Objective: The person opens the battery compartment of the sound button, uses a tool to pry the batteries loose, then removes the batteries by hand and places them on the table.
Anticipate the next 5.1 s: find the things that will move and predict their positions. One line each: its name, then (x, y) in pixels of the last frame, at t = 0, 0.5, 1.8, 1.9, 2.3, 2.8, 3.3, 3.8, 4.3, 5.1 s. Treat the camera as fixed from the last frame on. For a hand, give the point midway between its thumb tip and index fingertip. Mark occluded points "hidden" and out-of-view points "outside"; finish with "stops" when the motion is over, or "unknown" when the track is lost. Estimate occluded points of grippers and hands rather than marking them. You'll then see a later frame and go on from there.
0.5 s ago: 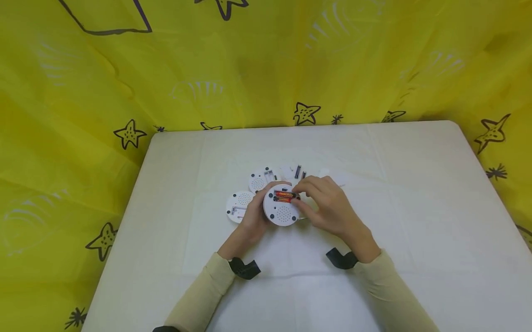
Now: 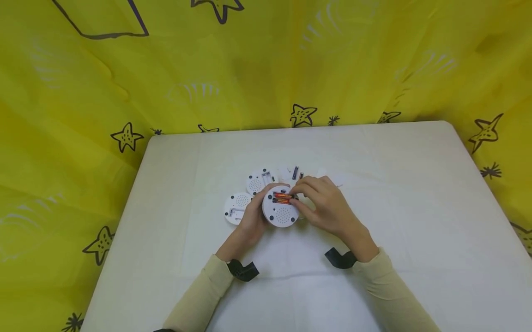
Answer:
round white and blue sound button: (281, 206) (280, 206) (277, 203) (277, 203) (276, 203) (276, 202) (276, 203) (276, 197) (271, 193) (267, 189)
yellow-handled screwdriver: (323, 215) (323, 215) (323, 215) (323, 215) (323, 215) (323, 215) (323, 215) (323, 215) (323, 217) (318, 199)
orange battery: (284, 196) (289, 196) (343, 186) stops
orange battery: (282, 201) (283, 201) (278, 198) (279, 198) (278, 198) (278, 198) (278, 197) (276, 191) (271, 188) (269, 186)
left hand: (281, 187) (281, 187) (277, 184) (277, 184) (277, 184) (276, 183) (276, 183) (272, 179) (270, 184) (277, 190)
right hand: (295, 199) (300, 196) (353, 181) (353, 183) (351, 187) (351, 187) (342, 196) (331, 219) (331, 220) (325, 202)

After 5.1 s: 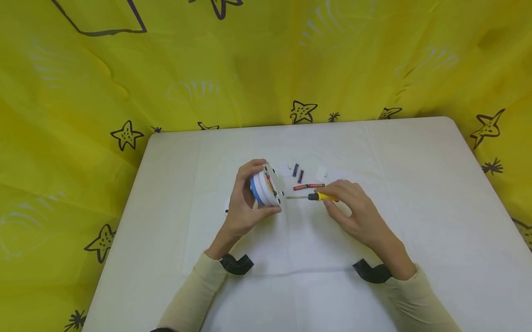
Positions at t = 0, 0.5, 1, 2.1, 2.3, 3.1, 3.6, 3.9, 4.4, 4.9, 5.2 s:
round white and blue sound button: (267, 186) (268, 183) (268, 183) (254, 178) (253, 178) (256, 179) (257, 180) (258, 180) (258, 180) (265, 183) (268, 185)
yellow-handled screwdriver: (318, 196) (314, 191) (313, 190) (298, 191) (296, 193) (297, 193) (301, 201) (304, 211) (319, 211) (339, 200) (347, 199)
orange battery: (269, 184) (272, 182) (272, 181) (253, 176) (252, 175) (255, 177) (255, 176) (256, 175) (257, 175) (263, 178) (266, 180)
left hand: (277, 187) (278, 188) (278, 187) (258, 178) (256, 177) (256, 177) (257, 176) (257, 174) (255, 173) (261, 178) (263, 180)
right hand: (325, 199) (321, 193) (321, 193) (305, 192) (302, 193) (303, 196) (305, 202) (309, 211) (325, 213) (346, 203) (354, 200)

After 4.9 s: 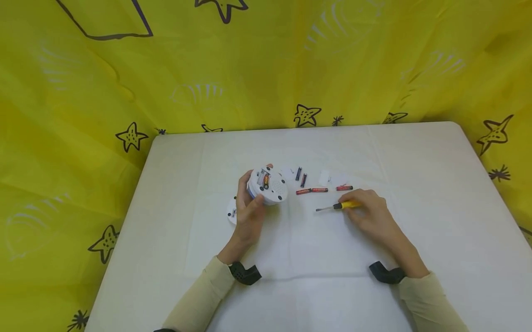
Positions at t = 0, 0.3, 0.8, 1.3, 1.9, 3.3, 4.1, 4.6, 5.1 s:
round white and blue sound button: (268, 186) (271, 188) (278, 194) (285, 204) (290, 215) (288, 211) (291, 213) stops
yellow-handled screwdriver: (343, 205) (351, 204) (356, 204) stops
orange battery: (266, 181) (269, 183) (277, 189) (286, 198) (291, 210) (313, 193) (317, 195) stops
left hand: (263, 181) (266, 184) (273, 187) (282, 194) (291, 204) (281, 200) stops
right hand: (349, 207) (357, 205) (360, 205) (337, 202) (294, 214) (321, 194) (327, 198) (311, 199) (311, 206)

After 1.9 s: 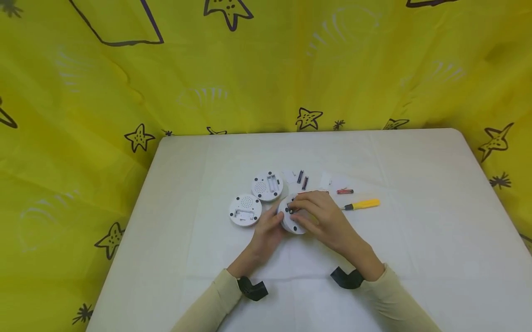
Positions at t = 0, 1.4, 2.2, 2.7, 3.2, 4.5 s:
orange battery: (292, 210) (314, 195) (318, 197) stops
right hand: (295, 214) (322, 196) (328, 200) (312, 201) (312, 208) (316, 211)

